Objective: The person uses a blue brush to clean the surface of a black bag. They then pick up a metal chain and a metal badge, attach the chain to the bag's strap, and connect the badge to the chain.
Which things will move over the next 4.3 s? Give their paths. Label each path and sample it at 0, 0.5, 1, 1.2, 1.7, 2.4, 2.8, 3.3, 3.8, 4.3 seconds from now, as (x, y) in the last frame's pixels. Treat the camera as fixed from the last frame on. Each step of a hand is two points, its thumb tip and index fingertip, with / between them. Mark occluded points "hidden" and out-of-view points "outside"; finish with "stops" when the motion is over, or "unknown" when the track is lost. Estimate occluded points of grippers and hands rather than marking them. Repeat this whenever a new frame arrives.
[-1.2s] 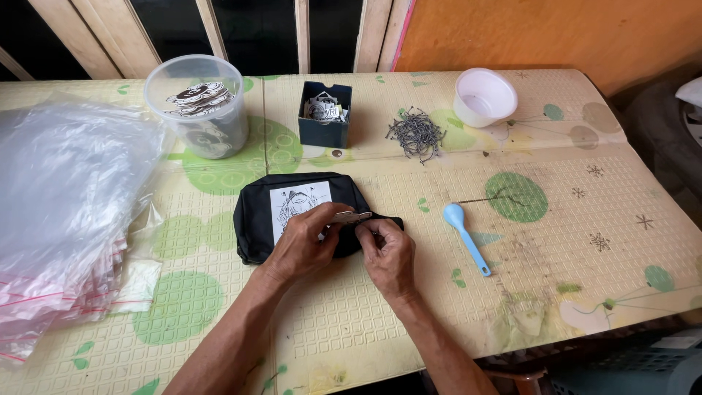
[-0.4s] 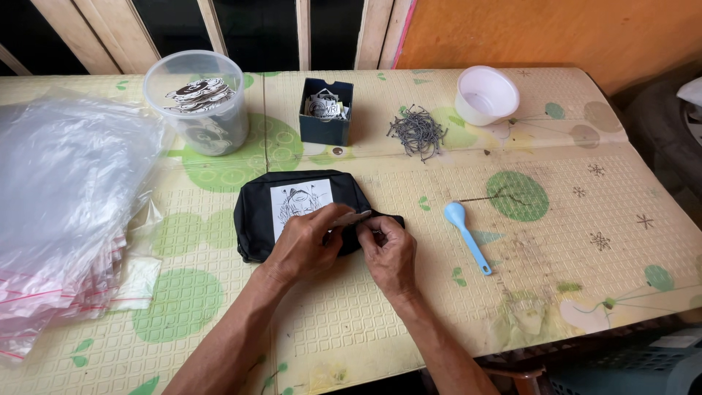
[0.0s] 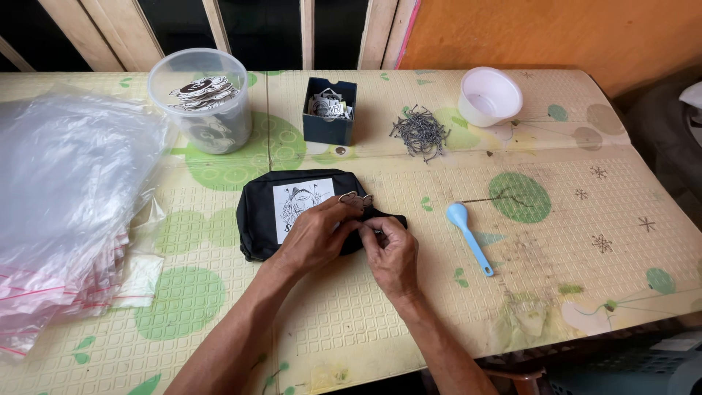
cartoon-shaped badge tag: (354, 203) (349, 199) (349, 201) (349, 201) (348, 201) (350, 201) (351, 202) (351, 203) (356, 204) (360, 217)
left hand: (356, 220)/(361, 215) (353, 222)/(352, 218) (351, 227)/(351, 219) (351, 226)/(351, 220) (353, 227)/(351, 222) (352, 229)/(351, 224) (354, 230)/(351, 225) (356, 230)/(352, 227) (341, 223)/(355, 194) (340, 233)/(360, 209)

